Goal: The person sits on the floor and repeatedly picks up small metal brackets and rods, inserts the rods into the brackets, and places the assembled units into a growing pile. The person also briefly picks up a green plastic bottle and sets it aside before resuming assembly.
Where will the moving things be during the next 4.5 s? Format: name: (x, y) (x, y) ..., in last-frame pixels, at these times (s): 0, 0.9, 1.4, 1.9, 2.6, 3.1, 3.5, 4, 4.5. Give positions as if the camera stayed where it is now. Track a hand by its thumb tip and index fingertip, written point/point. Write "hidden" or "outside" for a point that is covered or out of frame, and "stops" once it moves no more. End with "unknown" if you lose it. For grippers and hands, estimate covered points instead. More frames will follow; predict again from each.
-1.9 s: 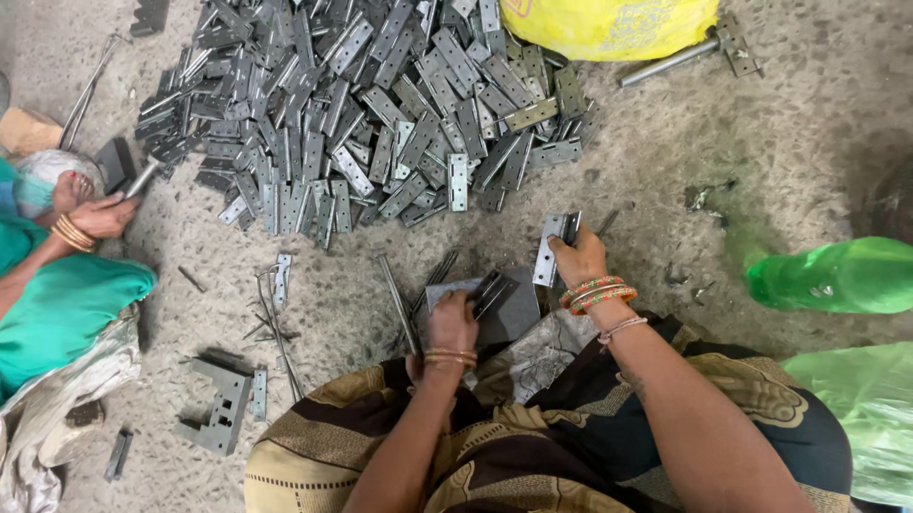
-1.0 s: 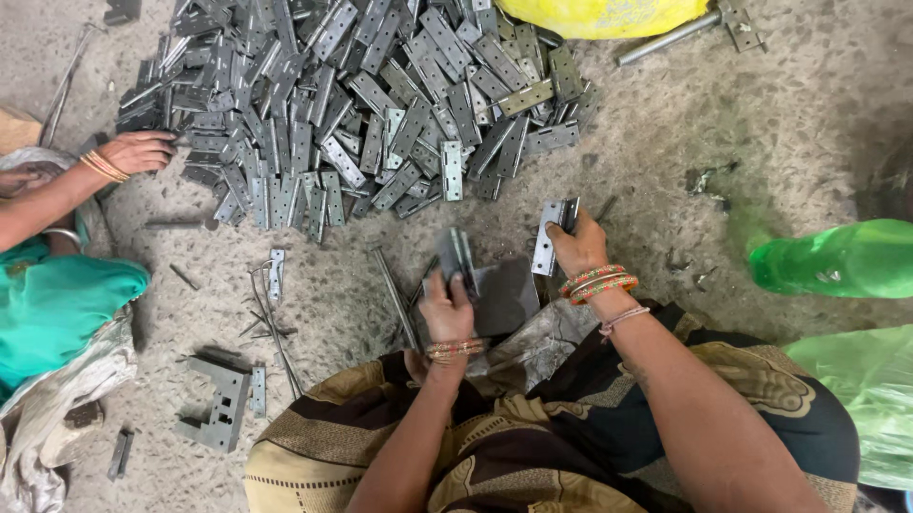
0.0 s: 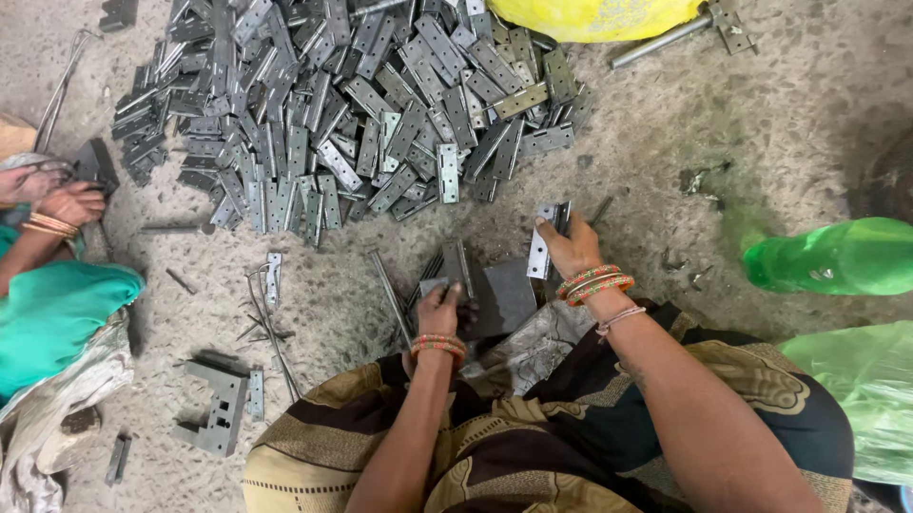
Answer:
stack of metal hinges: (548, 237) (550, 216) (550, 218) (556, 228) (550, 229) (545, 235) (541, 232) (536, 235) (533, 242)
dark steel hinge: (459, 271) (456, 140) stops
shiny steel hinge: (448, 172) (451, 169) (444, 193) (410, 220) (476, 276) (476, 273) (509, 246) (502, 251) (495, 261)
left hand: (458, 287)/(459, 288) (463, 195)/(438, 171) (449, 208)/(422, 198) (427, 244)/(405, 236) (478, 300)/(461, 281) (480, 291)/(464, 288) (512, 271)/(493, 254) (496, 268)/(485, 265) (482, 266)/(487, 261)
right hand: (539, 223)/(551, 221) (535, 210)/(545, 195) (531, 222)/(538, 215) (531, 226)/(541, 223) (525, 231)/(537, 229) (517, 238)/(533, 228) (507, 242)/(515, 227) (507, 252)/(513, 232) (511, 257)/(510, 231)

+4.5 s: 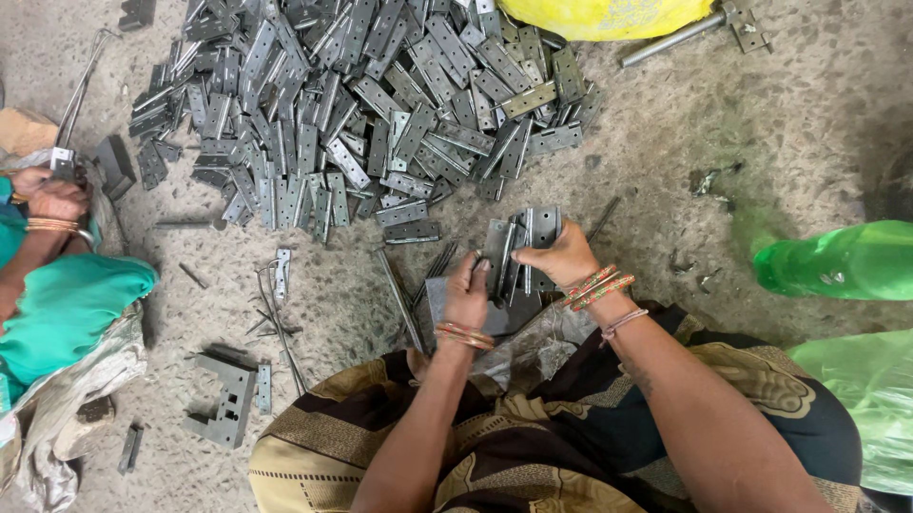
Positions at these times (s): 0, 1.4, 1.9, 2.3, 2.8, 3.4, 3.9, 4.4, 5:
stack of metal hinges: (539, 239) (552, 220) (553, 221) (552, 221) (565, 218) (553, 285) (568, 320) (556, 315) (556, 314)
dark grey folded hinge: (411, 232) (418, 229) (418, 240) (416, 230) (487, 288) (472, 297) hidden hidden (501, 330)
left hand: (487, 264)/(493, 258) (413, 250)/(413, 219) (412, 246)/(413, 231) (417, 242)/(405, 237) (476, 306)/(479, 285) (483, 294)/(459, 270) (528, 343)/(520, 313) (525, 323)/(523, 302) (508, 323)/(505, 314)
right hand: (516, 254)/(516, 228) (533, 223)/(536, 215) (532, 223)/(536, 215) (533, 221)/(537, 210) (546, 215)/(551, 206) (536, 273)/(540, 282) (540, 297)/(537, 293) (527, 291)/(532, 282) (537, 305)/(544, 287)

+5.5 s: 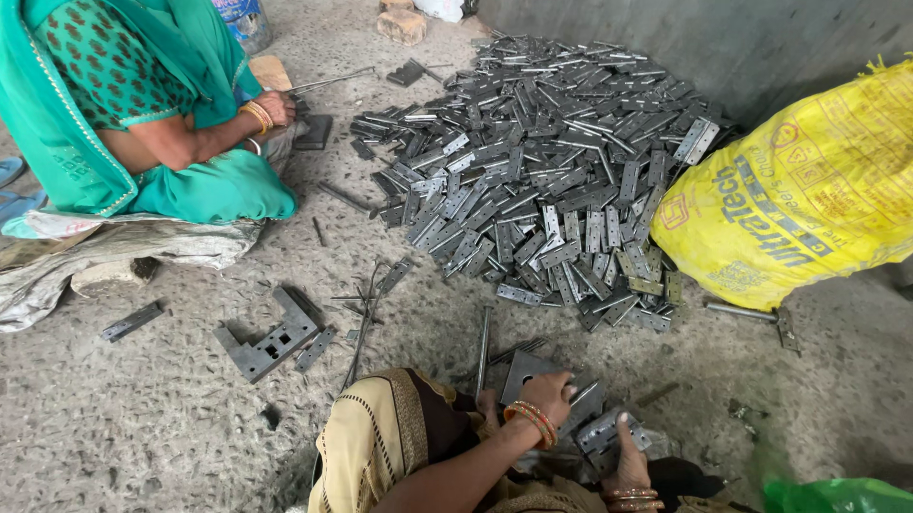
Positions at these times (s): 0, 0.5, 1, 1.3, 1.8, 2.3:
stack of metal hinges: (611, 435) (619, 413) (582, 397) stops
long steel bolt: (482, 353) (482, 353) (475, 342) (472, 342) (540, 314) (580, 384)
left hand: (577, 390)/(574, 382) (576, 404)/(572, 391) (463, 387)/(458, 374) (470, 366)/(457, 356) (525, 346)/(519, 354) (553, 408)/(544, 396)
right hand: (623, 414)/(608, 415) (609, 408)/(611, 404) (561, 395)/(570, 375) (557, 396)/(566, 375) stops

